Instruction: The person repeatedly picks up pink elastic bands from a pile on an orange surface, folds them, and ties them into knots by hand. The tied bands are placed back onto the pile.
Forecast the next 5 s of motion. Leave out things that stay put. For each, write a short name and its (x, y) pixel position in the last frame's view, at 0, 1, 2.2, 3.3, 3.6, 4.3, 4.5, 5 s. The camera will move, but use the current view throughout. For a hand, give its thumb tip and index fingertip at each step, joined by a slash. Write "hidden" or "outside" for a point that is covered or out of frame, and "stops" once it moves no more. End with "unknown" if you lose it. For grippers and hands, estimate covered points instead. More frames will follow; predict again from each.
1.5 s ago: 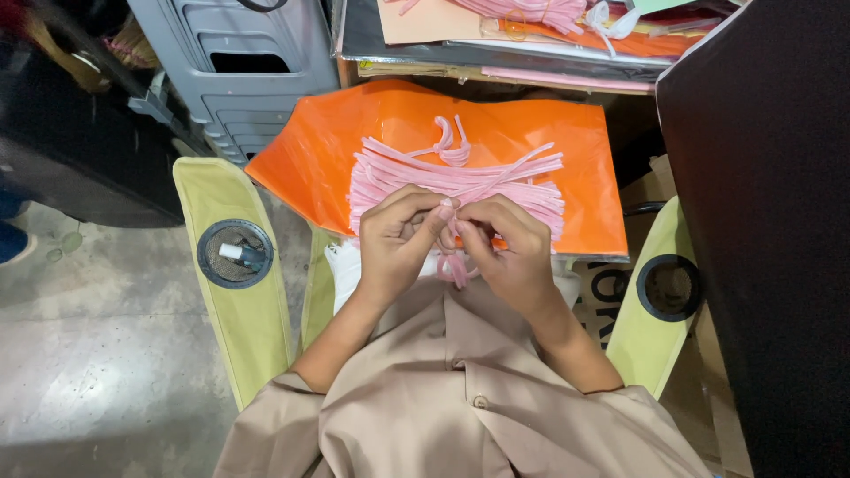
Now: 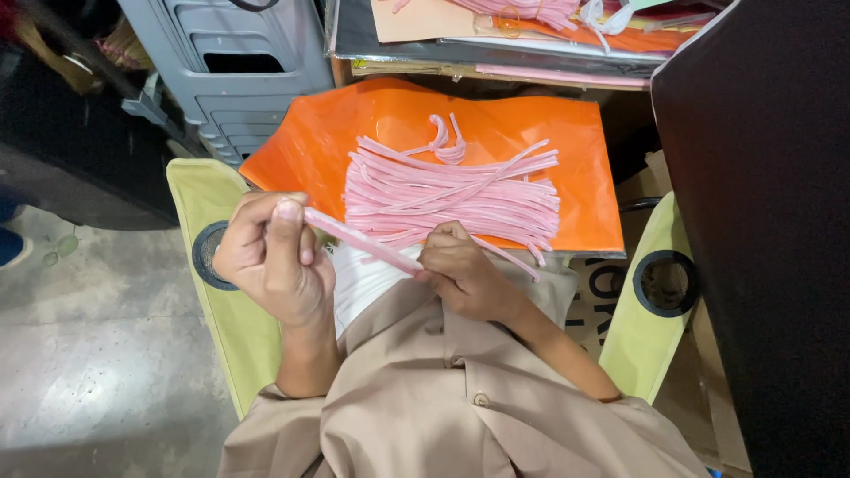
bunch of pink fuzzy bands: (385, 254) (363, 247) (431, 199) (442, 249) (451, 243) (446, 282) (455, 257) (464, 246)
left hand: (290, 202)/(298, 198) (216, 191)/(228, 188) (436, 203)/(457, 220) (442, 254)/(436, 277) (429, 251)/(431, 249) (437, 286)/(425, 309) (449, 259)/(438, 286) (456, 253)/(454, 264)
right hand: (413, 277)/(440, 286) (416, 275)/(443, 287) (434, 243)/(433, 267) (456, 241)/(452, 243) (449, 241)/(455, 246) (450, 280)/(461, 279) (463, 257)/(457, 250) (469, 251)/(474, 252)

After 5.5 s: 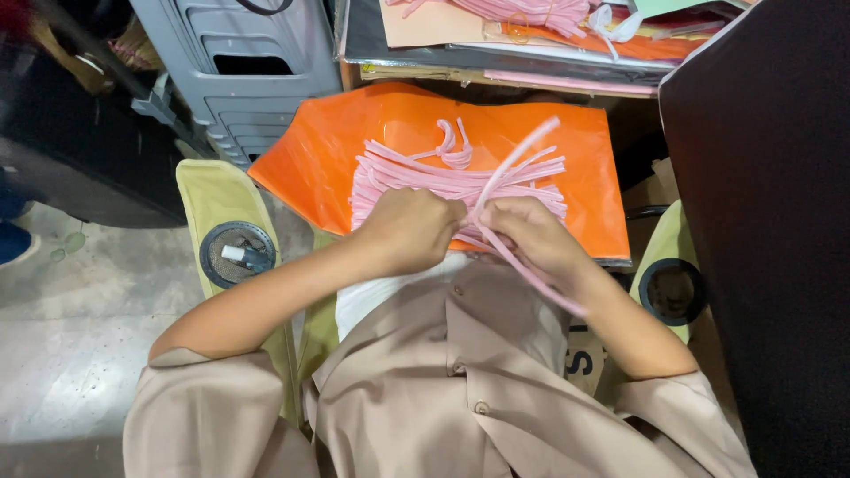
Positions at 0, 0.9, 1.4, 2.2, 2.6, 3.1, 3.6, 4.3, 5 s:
bunch of pink fuzzy bands: (474, 218) (479, 242) (467, 243) (409, 212) (395, 205) (377, 190) (373, 193) (438, 228) (449, 211)
left hand: (455, 228)/(438, 233) (451, 252)/(458, 248) (434, 259)/(442, 252) (408, 226)/(405, 219) (391, 217)/(391, 220) (384, 199)/(379, 213) (385, 198)/(382, 218) (441, 233)/(439, 252) (455, 199)/(472, 194)
right hand: (475, 216)/(474, 236) (482, 242)/(483, 254) (797, 408)/(780, 415) unknown

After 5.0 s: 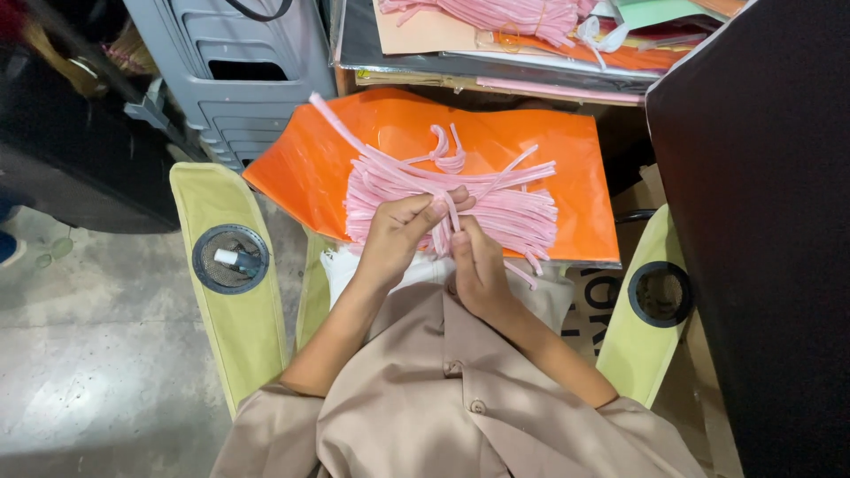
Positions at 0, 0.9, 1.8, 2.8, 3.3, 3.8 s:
bunch of pink fuzzy bands: (444, 216) (434, 218) (424, 214) (430, 220) (427, 205) (426, 249)
left hand: (450, 205)/(466, 200) (444, 212)/(454, 215) (420, 196)/(429, 191) (429, 214)/(438, 232) (429, 208)/(431, 247) (409, 222)/(419, 160)
right hand: (465, 231)/(444, 238) (427, 242)/(420, 259) (420, 240)/(420, 271) (428, 237)/(426, 269) (427, 227)/(418, 243) (434, 259)/(450, 286)

